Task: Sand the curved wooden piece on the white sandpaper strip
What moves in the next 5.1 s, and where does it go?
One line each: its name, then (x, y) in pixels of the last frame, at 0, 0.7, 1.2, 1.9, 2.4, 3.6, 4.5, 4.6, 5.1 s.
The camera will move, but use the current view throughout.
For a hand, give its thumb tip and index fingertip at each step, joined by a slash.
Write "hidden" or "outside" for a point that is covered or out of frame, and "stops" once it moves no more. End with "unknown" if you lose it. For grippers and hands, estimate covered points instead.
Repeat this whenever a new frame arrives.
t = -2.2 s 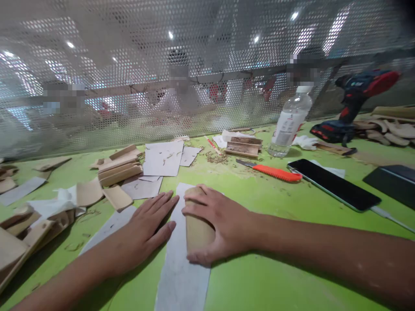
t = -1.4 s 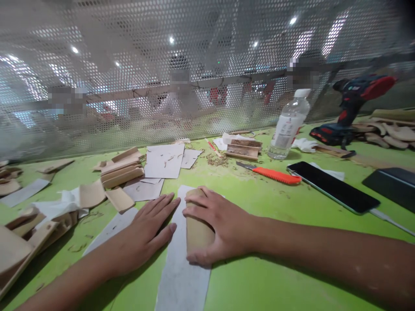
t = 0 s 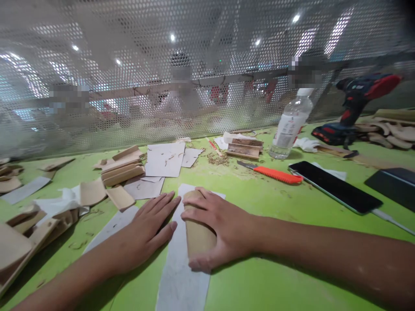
curved wooden piece: (200, 229) (200, 228) (200, 227) (200, 228) (200, 228) (202, 238) (201, 234) (199, 222) (201, 246)
right hand: (194, 275)/(180, 218) (194, 278)/(181, 219) (194, 277)/(181, 217) (195, 275)/(181, 218) (195, 275)/(182, 219) (196, 283)/(180, 226) (195, 278)/(181, 222) (193, 277)/(182, 221) (199, 294)/(178, 233)

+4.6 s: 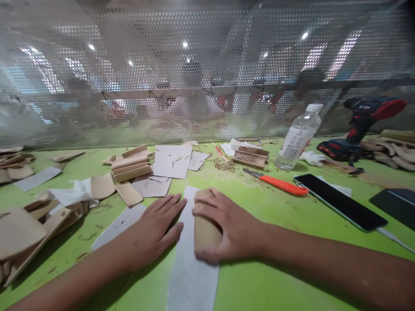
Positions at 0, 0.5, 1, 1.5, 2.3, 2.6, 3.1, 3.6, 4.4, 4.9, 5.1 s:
curved wooden piece: (207, 225) (209, 249) (209, 252) (208, 226) (207, 246) (211, 231) (213, 230) (212, 229) (211, 219) (207, 239) (205, 233)
left hand: (184, 227)/(187, 202) (182, 227)/(185, 203) (182, 229)/(184, 204) (180, 227)/(183, 205) (186, 202)/(192, 198) stops
right hand: (200, 278)/(190, 222) (206, 296)/(186, 234) (212, 302)/(186, 238) (199, 268)/(190, 220) (216, 298)/(188, 235) (214, 289)/(192, 231) (215, 284)/(195, 233) (213, 283)/(194, 230) (208, 269)/(197, 216) (216, 270)/(204, 223) (208, 263)/(207, 217)

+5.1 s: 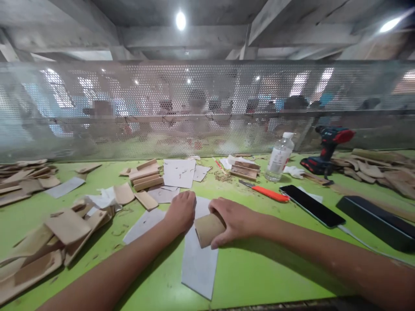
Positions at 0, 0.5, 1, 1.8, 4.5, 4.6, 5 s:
curved wooden piece: (211, 228) (208, 219) (210, 223) (220, 210) (216, 212) (214, 210) (208, 229)
white sandpaper strip: (202, 244) (202, 244) (202, 245) (201, 241) (188, 240) (188, 238) (191, 239)
left hand: (191, 205)/(194, 203) (191, 208)/(194, 203) (191, 206)/(194, 204) (191, 204)/(195, 200) (190, 202)/(200, 194) stops
right hand: (214, 249)/(212, 217) (204, 240)/(204, 211) (208, 229)/(204, 208) (217, 202)/(211, 212) (225, 223)/(206, 207) (230, 225)/(206, 207) (230, 232)/(204, 212)

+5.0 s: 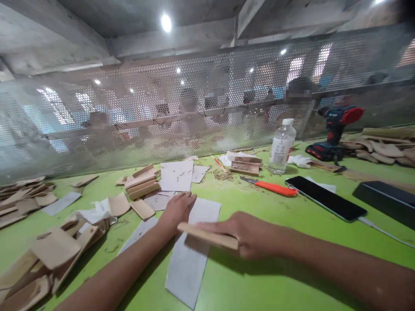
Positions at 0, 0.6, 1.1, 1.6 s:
curved wooden piece: (209, 237) (213, 223) (216, 210) (213, 228)
right hand: (233, 238)/(202, 218) (235, 229)/(206, 212) (232, 228)/(205, 210) (222, 228)/(216, 230)

